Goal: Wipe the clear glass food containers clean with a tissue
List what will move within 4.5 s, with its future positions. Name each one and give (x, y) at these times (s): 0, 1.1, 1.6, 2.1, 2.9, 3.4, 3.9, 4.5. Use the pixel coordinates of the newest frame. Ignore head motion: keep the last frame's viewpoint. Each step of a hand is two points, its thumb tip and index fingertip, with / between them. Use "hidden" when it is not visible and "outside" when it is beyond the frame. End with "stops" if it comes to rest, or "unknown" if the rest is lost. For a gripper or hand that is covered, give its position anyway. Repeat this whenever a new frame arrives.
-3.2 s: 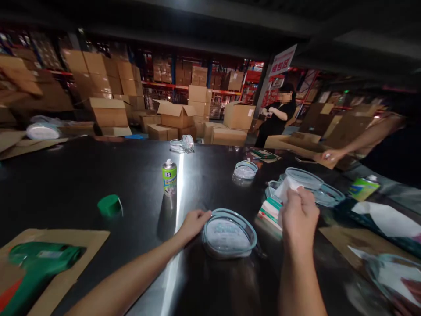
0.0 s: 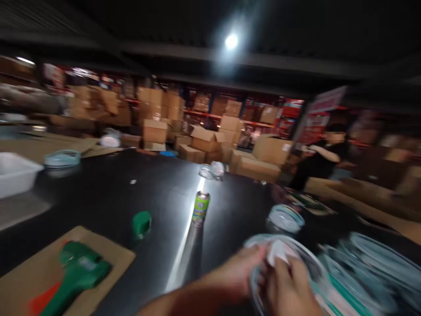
clear oval container with 'beauty' label: (289, 268) (259, 257) (267, 261) (264, 255) (263, 274) (257, 273) (249, 257) (264, 268)
white tissue: (279, 253) (280, 268) (253, 269) (238, 273) (311, 271) (293, 288) outside outside
left hand: (257, 241)/(274, 244) (232, 218)/(244, 221) (236, 223)/(252, 229) (234, 222)/(255, 233) (243, 235)/(253, 238) (238, 237)/(245, 235) (226, 222)/(236, 222) (237, 227)/(243, 245)
right hand: (275, 268)/(270, 255) (288, 298)/(273, 276) (271, 293)/(256, 277) (249, 286)/(236, 277) (316, 291)/(298, 273) (300, 315)/(283, 300) outside outside

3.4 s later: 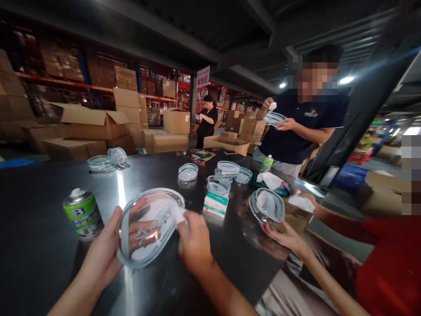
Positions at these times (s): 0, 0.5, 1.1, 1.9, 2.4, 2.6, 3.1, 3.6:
clear oval container with 'beauty' label: (151, 227) (140, 220) (148, 221) (137, 226) (148, 259) (149, 263) (152, 256) (179, 218)
white tissue: (178, 215) (165, 264) (200, 235) (173, 220) (208, 217) (189, 222) (188, 204) (211, 197)
left hand: (129, 212)/(143, 204) (111, 207)/(130, 199) (121, 205)/(126, 217) (103, 204)/(112, 218) (116, 217)/(149, 231) (138, 227)/(141, 242) (138, 227)/(128, 216) (176, 282)/(142, 197)
right hand: (182, 228)/(174, 227) (159, 265)/(159, 268) (205, 219)/(209, 216) (175, 238)/(163, 233) (206, 206)/(208, 198) (187, 212)/(187, 213) (187, 205)/(190, 201) (204, 197)/(209, 193)

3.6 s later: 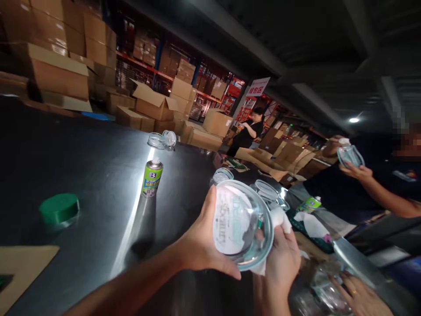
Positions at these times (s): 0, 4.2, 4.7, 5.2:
clear oval container with 'beauty' label: (241, 225) (227, 251) (221, 245) (216, 226)
white tissue: (278, 221) hidden hidden (231, 241)
left hand: (237, 280)/(209, 189) (224, 211)/(235, 207) (219, 208)/(230, 204) (207, 196)/(216, 189)

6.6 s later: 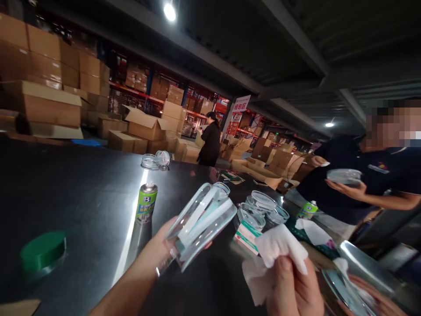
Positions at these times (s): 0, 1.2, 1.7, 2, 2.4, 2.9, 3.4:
clear oval container with 'beauty' label: (201, 225) (238, 233) (225, 225) (226, 226) (228, 232) (223, 246) (215, 245)
white tissue: (275, 253) (278, 227) (261, 219) (263, 216) (268, 227) (260, 241) (262, 244)
left hand: (195, 215)/(201, 214) (217, 223)/(218, 224) (202, 216)/(201, 207) (205, 217)/(202, 207) (205, 218)/(205, 208) (202, 210)/(194, 201) (201, 211)/(196, 198)
right hand: (277, 252)/(281, 238) (277, 220)/(272, 217) (262, 216)/(257, 213) (263, 216)/(259, 213) (266, 230)/(266, 222) (259, 241)/(257, 235) (257, 252)/(252, 251)

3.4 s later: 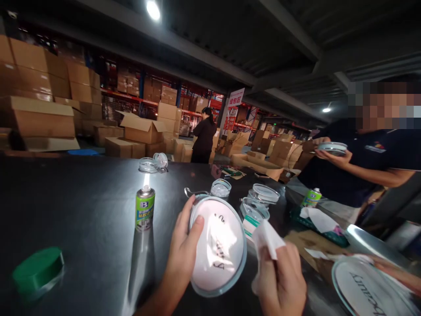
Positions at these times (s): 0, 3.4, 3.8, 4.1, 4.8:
clear oval container with 'beauty' label: (217, 246) (206, 217) (204, 212) (214, 223) (219, 251)
white tissue: (266, 241) hidden (249, 243) (245, 232) (244, 246)
left hand: (199, 211)/(194, 198) (198, 211)/(187, 203) (195, 206)/(187, 199) (205, 213)/(204, 215) (224, 261)/(228, 235)

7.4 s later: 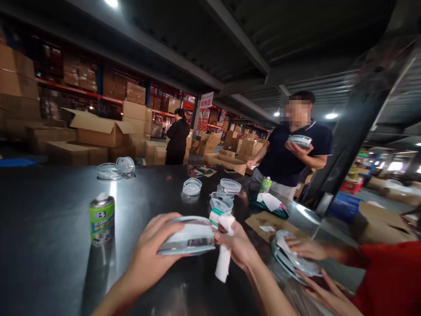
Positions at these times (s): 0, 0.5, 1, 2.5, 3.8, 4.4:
clear oval container with 'beauty' label: (188, 235) (192, 243) (181, 241) (180, 235) (175, 221) (181, 226)
white tissue: (225, 243) (215, 234) (223, 234) (243, 234) (219, 239) (223, 246)
left hand: (181, 241)/(182, 230) (190, 257)/(200, 227) (191, 244)/(203, 240) (170, 230)/(163, 207) (166, 237)/(161, 217) (165, 229)/(164, 234)
right hand: (214, 234)/(220, 227) (205, 232)/(207, 225) (214, 235)/(215, 228) (227, 225)/(224, 227) (222, 216)/(221, 219) (231, 229)/(231, 235)

